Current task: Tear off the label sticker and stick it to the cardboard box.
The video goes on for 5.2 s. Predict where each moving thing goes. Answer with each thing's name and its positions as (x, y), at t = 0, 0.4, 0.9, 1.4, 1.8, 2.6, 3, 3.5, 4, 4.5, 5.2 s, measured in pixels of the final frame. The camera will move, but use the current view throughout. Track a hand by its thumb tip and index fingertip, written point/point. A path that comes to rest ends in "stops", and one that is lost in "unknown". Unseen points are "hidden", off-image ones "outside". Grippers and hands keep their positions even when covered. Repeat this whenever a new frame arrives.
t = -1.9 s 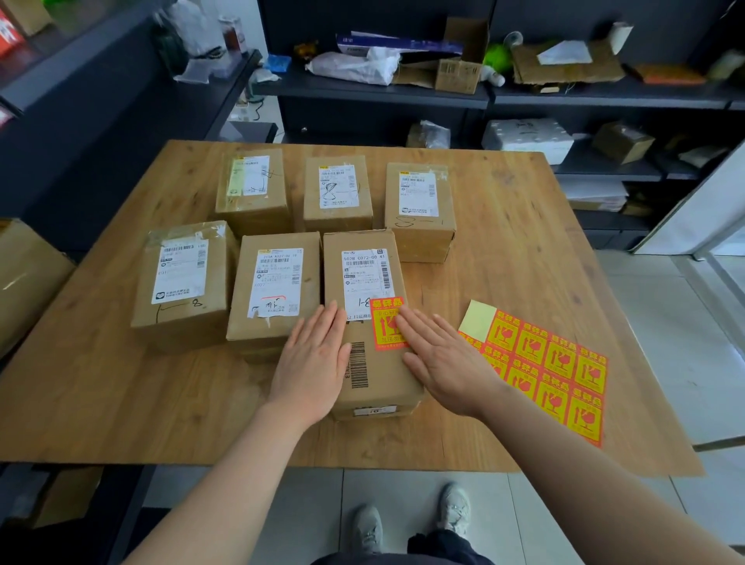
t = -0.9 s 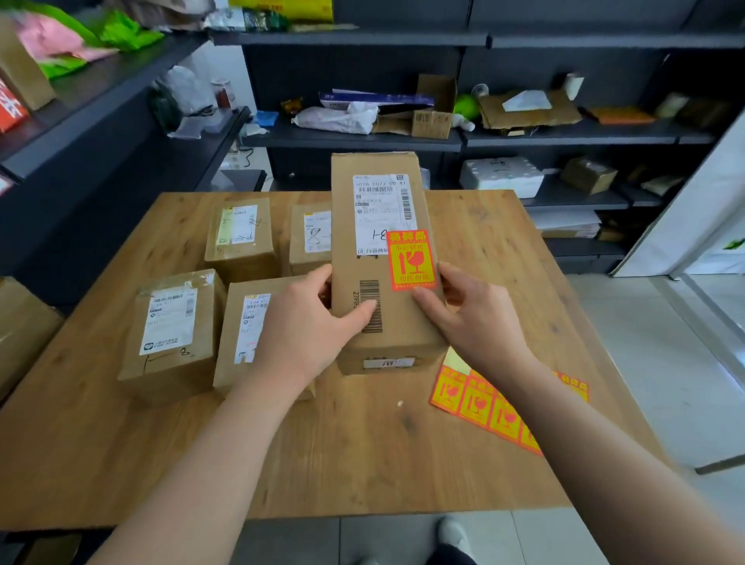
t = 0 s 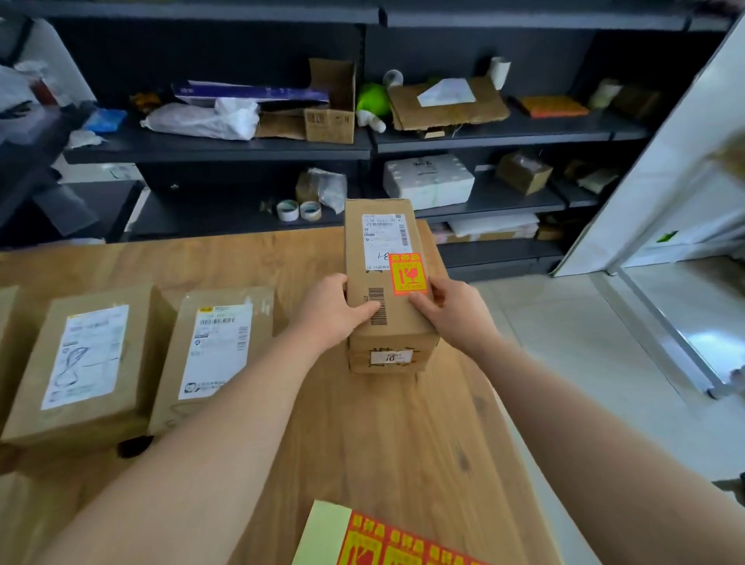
small taped cardboard box marked S-1: (215, 361) (215, 361) (225, 361) (222, 393) (184, 518) (172, 553) stops
sheet of red and yellow fragile stickers: (384, 544) (384, 544) (384, 544) (384, 544) (384, 544) outside outside outside outside outside outside
red and yellow fragile sticker: (363, 543) (363, 543) (363, 543) (363, 543) (363, 543) (363, 543) (363, 543) (363, 543) outside outside (402, 556)
left hand: (379, 304)/(365, 284) (381, 291)/(366, 276) (274, 342)/(244, 327) (199, 450)/(186, 424) outside/(131, 564) outside outside outside outside outside outside
right hand: (409, 289)/(413, 296) (406, 279)/(415, 274) (320, 326)/(335, 309) (239, 435)/(262, 424) outside/(236, 561) outside outside outside outside outside outside

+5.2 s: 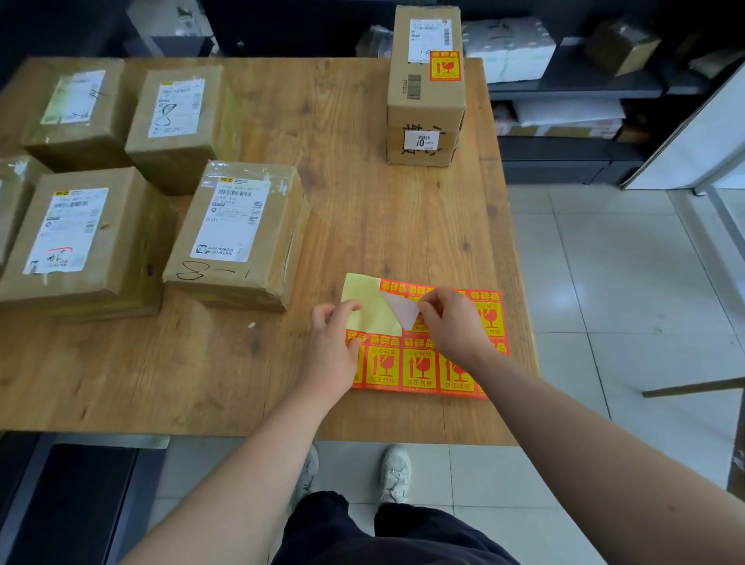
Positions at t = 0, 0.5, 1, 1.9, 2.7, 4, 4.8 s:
red and yellow fragile sticker: (402, 309) (433, 283) (390, 277) (283, 262) (256, 257) (181, 246) (167, 245)
left hand: (355, 336)/(359, 304) (342, 328)/(340, 296) (383, 267)/(382, 290) (255, 249)/(254, 255) (240, 250)/(214, 237) (181, 248)/(164, 239) (183, 261)/(170, 253)
right hand: (427, 303)/(423, 310) (470, 272)/(465, 281) (414, 293)/(415, 293) (289, 252)/(284, 243) (270, 242)/(271, 234) (214, 237)/(214, 231) (211, 238)/(214, 232)

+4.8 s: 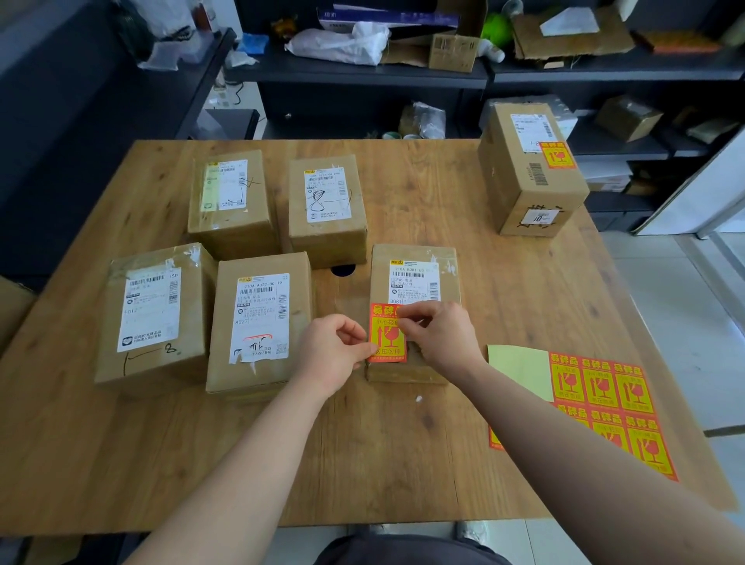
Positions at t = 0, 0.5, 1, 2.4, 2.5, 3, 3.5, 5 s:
small taped cardboard box marked S-1: (416, 303) (416, 303) (416, 303) (422, 302) (433, 289) (458, 187) (454, 171) (454, 180)
small cardboard box with 8 on its label: (328, 209) (328, 209) (328, 209) (328, 209) (328, 209) (328, 209) (328, 209) (390, 276)
red and yellow fragile sticker: (388, 332) (389, 334) (388, 333) (440, 181) stops
left hand: (375, 342)/(365, 336) (376, 342)/(380, 318) (374, 341)/(383, 304) (388, 327)/(395, 307) (400, 308)/(405, 289) (431, 199)/(435, 193) (429, 183)/(429, 179) (392, 311)/(365, 275)
right hand: (399, 319)/(397, 312) (397, 323)/(399, 308) (403, 332)/(406, 306) (447, 338)/(466, 300) (456, 316)/(475, 284) (483, 198)/(489, 185) (472, 183)/(476, 178) (419, 306)/(419, 280)

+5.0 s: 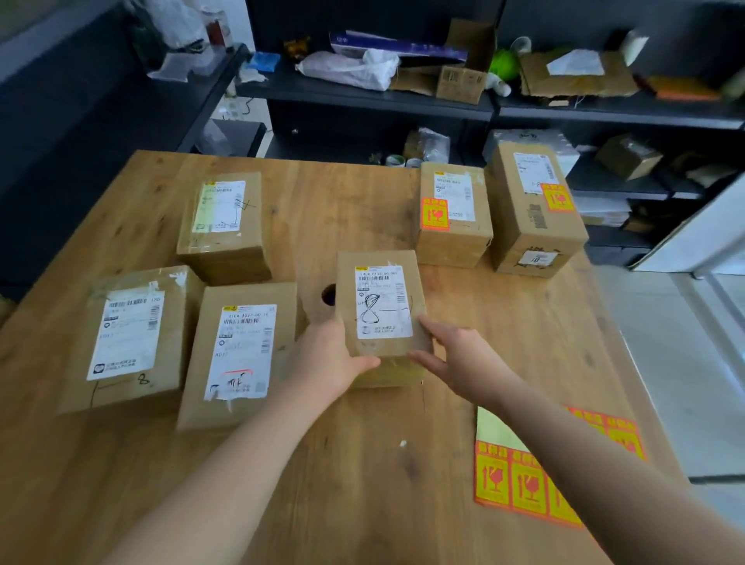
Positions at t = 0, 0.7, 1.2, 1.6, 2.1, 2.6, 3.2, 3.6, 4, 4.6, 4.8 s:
small cardboard box with 8 on its label: (382, 315) (391, 368) stops
sheet of red and yellow fragile stickers: (553, 460) (553, 460) (553, 460) (553, 460) (540, 463) (557, 490) (572, 507) (574, 507) (567, 506) (562, 498) (565, 499)
red and yellow fragile sticker: (588, 418) (588, 418) (588, 418) (588, 418) (588, 418) (588, 418) (577, 469) (573, 469) (564, 459) (579, 475) (588, 471)
left hand: (380, 355)/(355, 313) (413, 420)/(388, 365) (532, 428)/(506, 383) (543, 428)/(523, 400) (542, 440)/(510, 388) (543, 434)/(542, 431) (562, 457)/(574, 454) (567, 461)/(588, 460) (529, 442)/(542, 435) (555, 507)/(532, 457) (556, 504)/(535, 455)
right hand: (408, 351)/(411, 322) (457, 432)/(468, 389) (566, 452)/(577, 405) (571, 464)/(575, 415) (580, 482)/(574, 427) (578, 459)/(572, 434) (577, 452)/(579, 465) (577, 458)/(570, 457) (588, 461)/(588, 473) (604, 463)/(608, 476) (622, 459)/(614, 474)

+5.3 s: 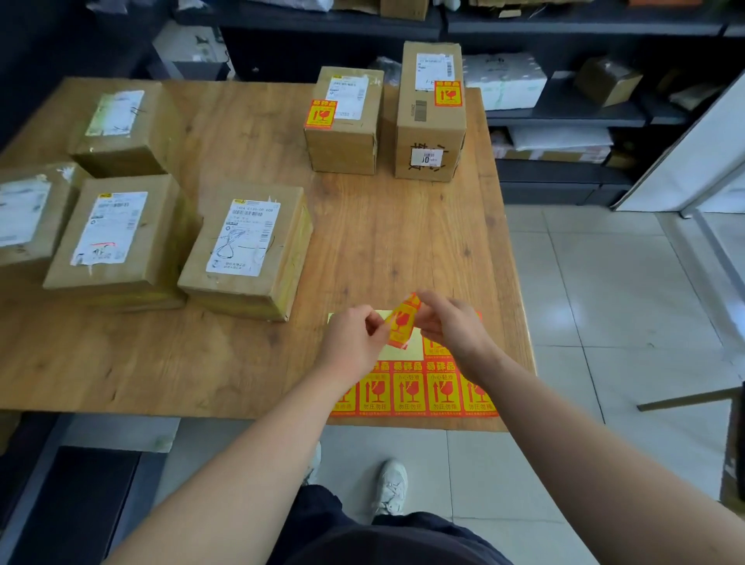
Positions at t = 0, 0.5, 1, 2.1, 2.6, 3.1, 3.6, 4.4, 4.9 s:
small cardboard box with 8 on its label: (247, 249) (247, 249) (247, 249) (247, 249) (247, 249) (247, 249) (247, 249) (239, 201) (252, 130)
red and yellow fragile sticker: (403, 320) (302, 270) (241, 260) (246, 272) (253, 274) (257, 275) (255, 274) (246, 102) (246, 102)
left hand: (387, 323)/(384, 333) (270, 275)/(274, 286) (197, 254)/(190, 258) (191, 261)/(183, 271) (191, 252)/(195, 250) (187, 252)/(204, 241) (183, 257)/(206, 254) (191, 212)/(203, 204) (214, 140)/(223, 134)
right hand: (417, 294)/(414, 319) (304, 275)/(309, 286) (225, 263)/(229, 282) (225, 272)/(225, 284) (211, 268)/(220, 248) (206, 266)/(212, 234) (202, 286)/(207, 249) (242, 215)/(269, 199) (257, 139)/(279, 129)

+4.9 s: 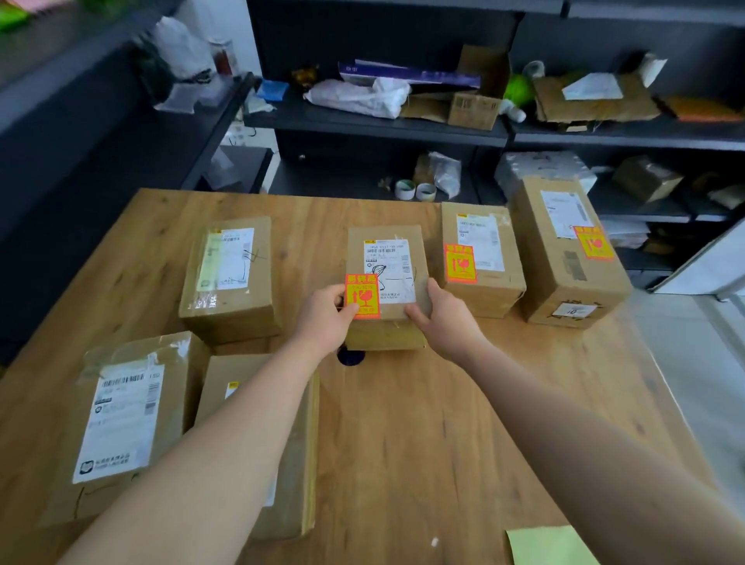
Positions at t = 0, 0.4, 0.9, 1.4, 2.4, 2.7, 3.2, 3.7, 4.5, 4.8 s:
small cardboard box with 8 on its label: (388, 283) (383, 267) (394, 241) (395, 233) (394, 246) stops
cardboard box with red-marked label: (258, 443) (258, 443) (258, 443) (258, 443) (290, 457) (371, 489) (377, 492) stops
sheet of red and yellow fragile stickers: (553, 548) (553, 548) (553, 548) (553, 548) (553, 548) (553, 548) (553, 548) outside outside outside
left hand: (356, 304)/(362, 294) (348, 291)/(353, 269) (359, 257)/(362, 237) (354, 254)/(353, 245) (257, 505)/(250, 502) (344, 549)/(342, 539) outside/(518, 543) outside/(571, 519) outside outside
right hand: (407, 303)/(422, 285) (364, 295)/(360, 265) (376, 273)/(379, 233) (378, 268)/(378, 241) (327, 508)/(341, 490) (416, 554)/(425, 525) outside/(581, 520) outside/(645, 536) outside outside

